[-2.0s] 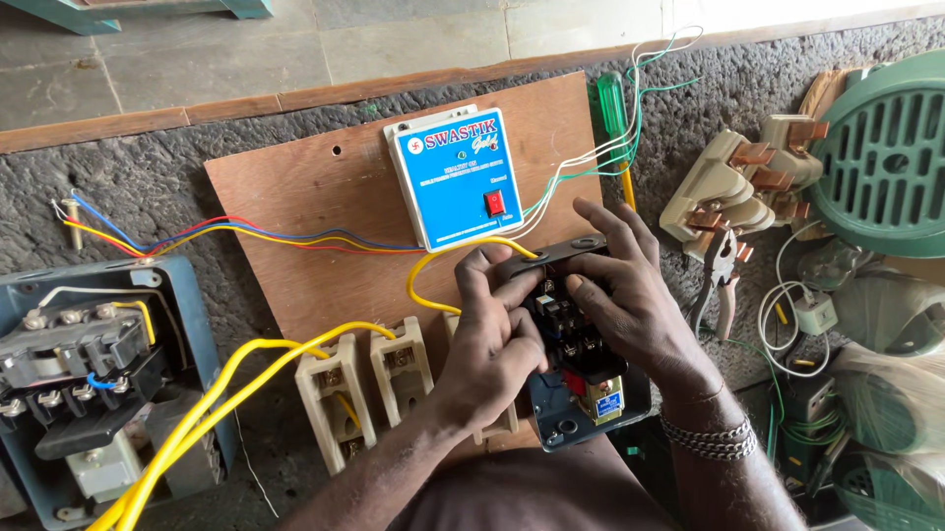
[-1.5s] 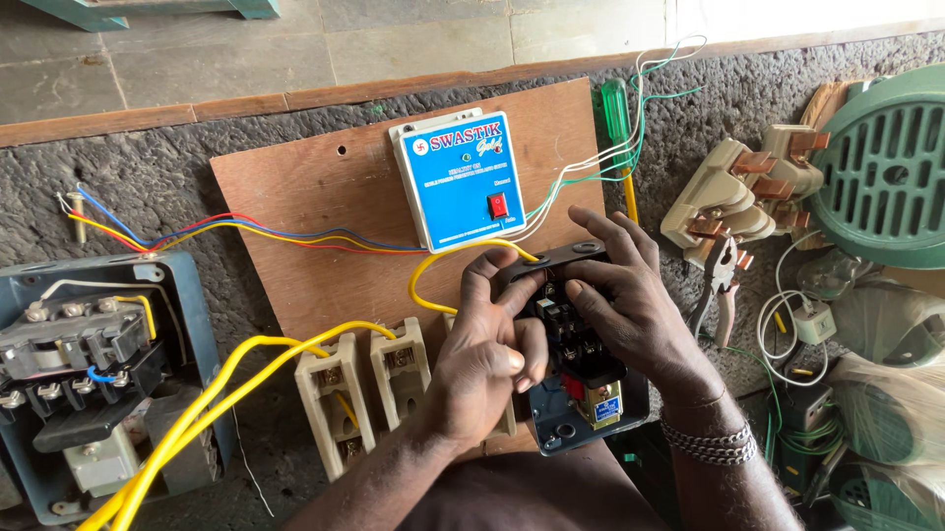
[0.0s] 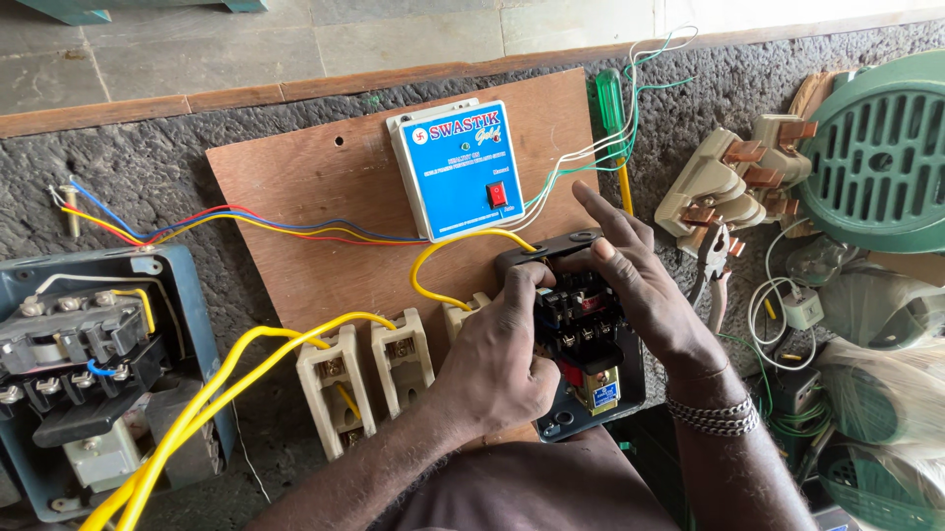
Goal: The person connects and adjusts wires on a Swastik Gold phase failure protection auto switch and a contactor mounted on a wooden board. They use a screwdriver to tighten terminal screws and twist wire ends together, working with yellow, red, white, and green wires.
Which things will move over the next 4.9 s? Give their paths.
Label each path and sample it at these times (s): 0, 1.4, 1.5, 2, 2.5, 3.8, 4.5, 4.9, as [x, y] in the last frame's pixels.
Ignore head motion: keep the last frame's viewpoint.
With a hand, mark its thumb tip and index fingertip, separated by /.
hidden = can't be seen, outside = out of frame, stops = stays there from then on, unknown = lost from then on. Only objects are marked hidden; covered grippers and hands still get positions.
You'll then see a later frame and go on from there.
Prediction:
short yellow wire: [440, 243] [440, 253] [441, 255] [435, 259] [435, 259] [415, 273] hidden hidden
left hand: [532, 353]/[543, 273] [536, 364]/[535, 297] [536, 362]/[542, 294] [540, 366]/[544, 294] [518, 356]/[535, 294] [502, 256]/[491, 254] [508, 230]/[496, 233] [518, 237]/[499, 237]
right hand: [594, 250]/[555, 260] [617, 282]/[548, 274] [614, 288]/[547, 277] [615, 293]/[544, 278] [625, 314]/[542, 277] [557, 290]/[548, 277] [516, 275]/[537, 269] [507, 268]/[520, 267]

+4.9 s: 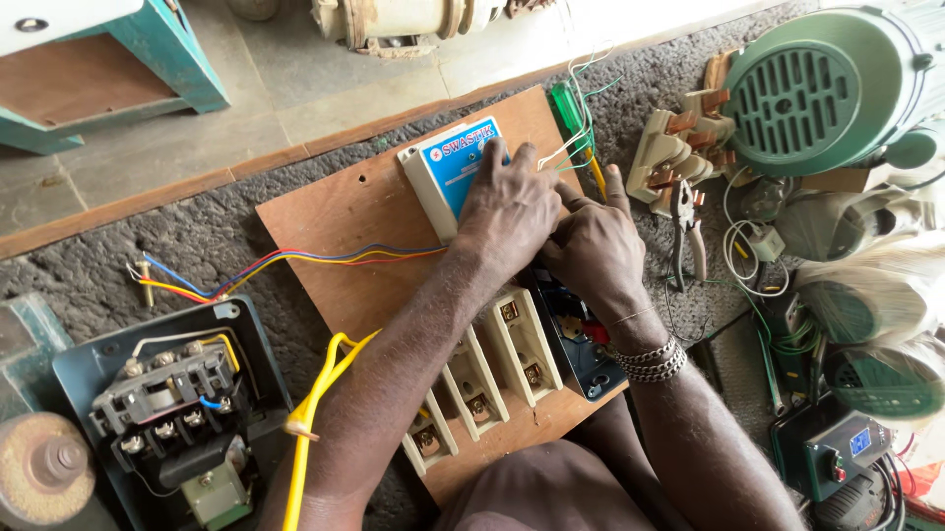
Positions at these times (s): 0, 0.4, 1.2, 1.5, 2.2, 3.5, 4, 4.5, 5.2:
right hand: [542, 242]/[550, 239] [546, 247]/[549, 248] [547, 254]/[545, 235] [548, 255]/[542, 244] [561, 258]/[552, 253] [547, 260]/[552, 250] [548, 261]/[546, 255] [557, 267]/[557, 256] [566, 257]/[562, 259]

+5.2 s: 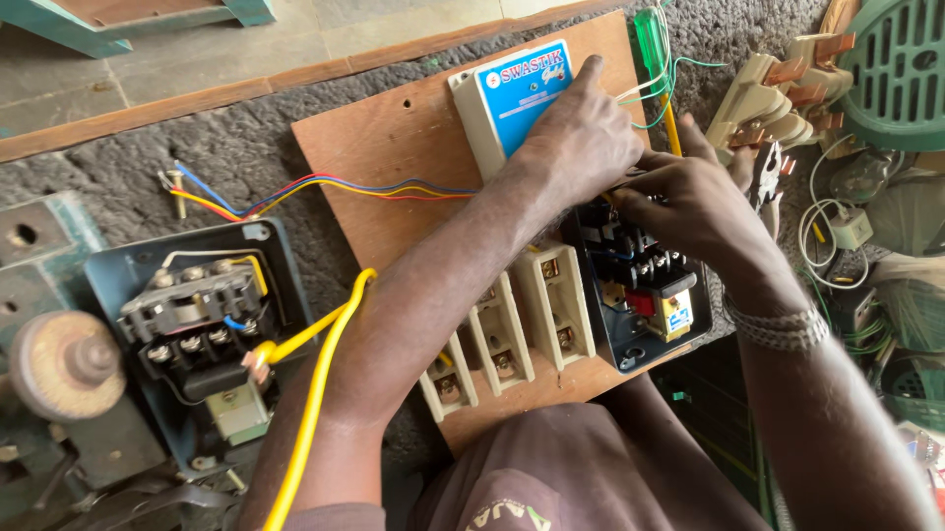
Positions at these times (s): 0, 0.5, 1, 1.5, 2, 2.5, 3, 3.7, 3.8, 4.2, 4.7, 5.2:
green-handled screwdriver with yellow shaft: [669, 119] [669, 119] [669, 119] [669, 119] [669, 119] [669, 119] [731, 107] [897, 245] [855, 251] [824, 261] [792, 288] [796, 276]
left hand: [605, 156]/[589, 157] [613, 152]/[595, 164] [621, 154]/[601, 165] [609, 158]/[595, 164] [601, 162]/[590, 166] [620, 162]/[604, 171] [609, 158]/[593, 174] [609, 164]/[591, 172] [615, 163]/[594, 174] [612, 170]/[589, 172] [620, 166]/[601, 174] [621, 166]/[595, 171]
right hand: [620, 196]/[615, 199] [658, 212]/[630, 192] [647, 203]/[627, 192] [680, 170]/[637, 175] [632, 222]/[632, 211] [693, 142]/[689, 131] [756, 106]/[750, 117] [883, 224]/[890, 207] [825, 226]/[847, 214] [783, 240]/[821, 226] [733, 247]/[791, 245] [738, 241]/[761, 231]

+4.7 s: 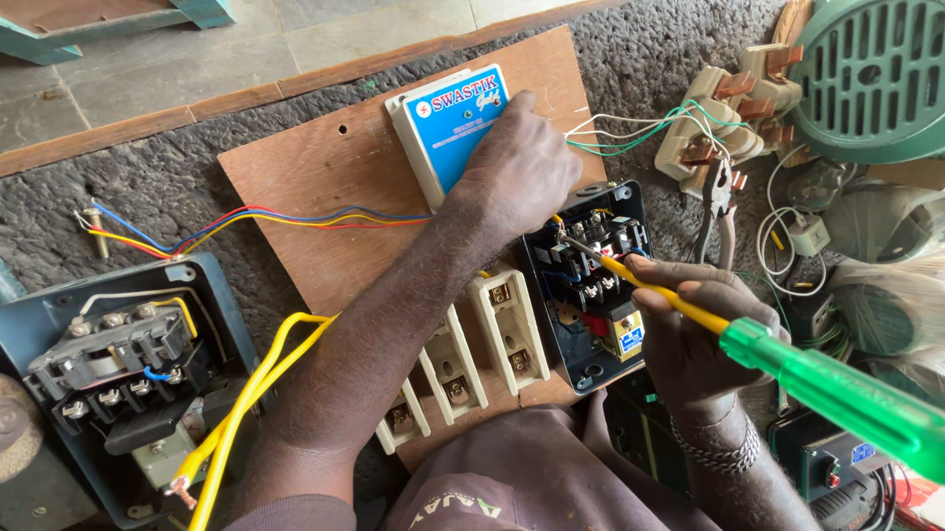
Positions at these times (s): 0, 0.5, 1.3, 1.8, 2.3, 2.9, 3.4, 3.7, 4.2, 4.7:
green-handled screwdriver with yellow shaft: [706, 319] [707, 307] [730, 298] [707, 141] [622, 152] stops
left hand: [554, 180]/[536, 188] [555, 180]/[531, 185] [561, 178]/[539, 185] [542, 189]/[522, 190] [559, 177]/[545, 184] [567, 176]/[555, 173] [561, 192]/[555, 180] [565, 189]/[555, 189] [570, 191]/[550, 186] [573, 189]/[546, 189]
right hand: [644, 280]/[697, 280] [649, 273]/[672, 262] [661, 280]/[685, 246] [710, 145]/[705, 151] [578, 227]/[566, 210] [571, 232]/[565, 215] [570, 231]/[567, 223] [573, 235]/[574, 221] [576, 239]/[568, 223] [592, 240]/[588, 225]

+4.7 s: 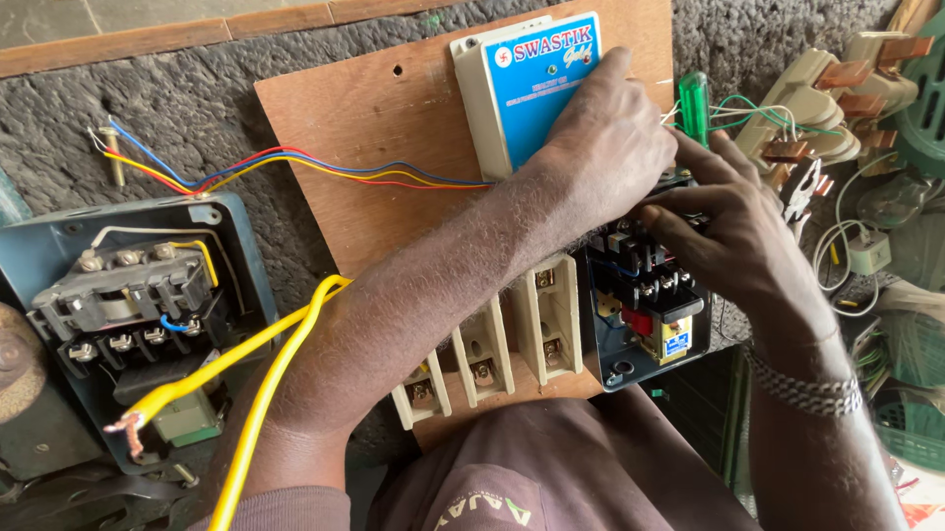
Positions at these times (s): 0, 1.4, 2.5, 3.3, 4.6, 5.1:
green-handled screwdriver with yellow shaft: [695, 130] [710, 171] [865, 303] [852, 287] [823, 264] [836, 292]
left hand: [626, 164]/[596, 161] [620, 166]/[599, 170] [634, 157]/[603, 157] [639, 158]/[612, 157] stops
right hand: [644, 225]/[639, 207] [697, 106]/[724, 94] outside/[928, 306] outside/[931, 297] [910, 244]/[857, 263] outside/[890, 307]

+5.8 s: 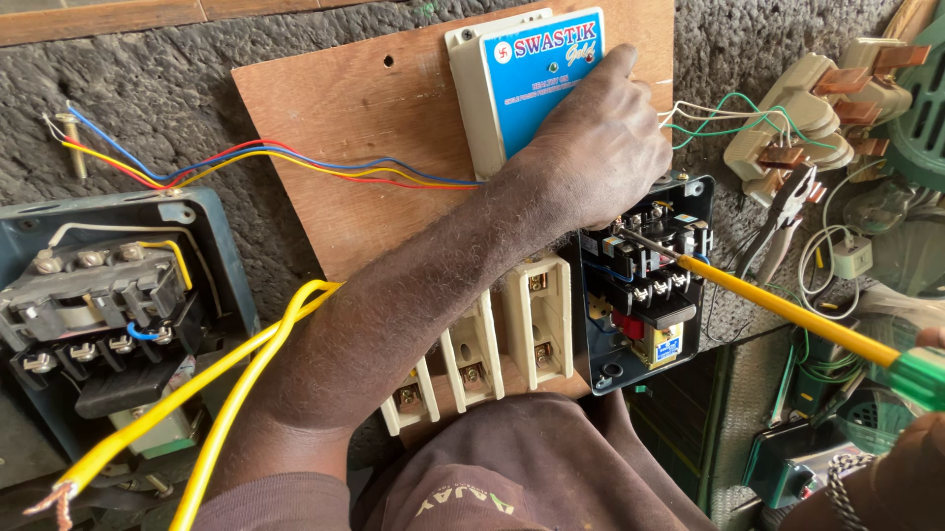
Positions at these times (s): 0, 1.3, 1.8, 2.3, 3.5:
green-handled screwdriver with yellow shaft: [812, 322] hidden hidden [838, 286] [813, 317]
left hand: [629, 164]/[604, 158] [622, 164]/[608, 155] [642, 156]/[619, 151] [624, 186]/[636, 189] [648, 209]/[612, 209]

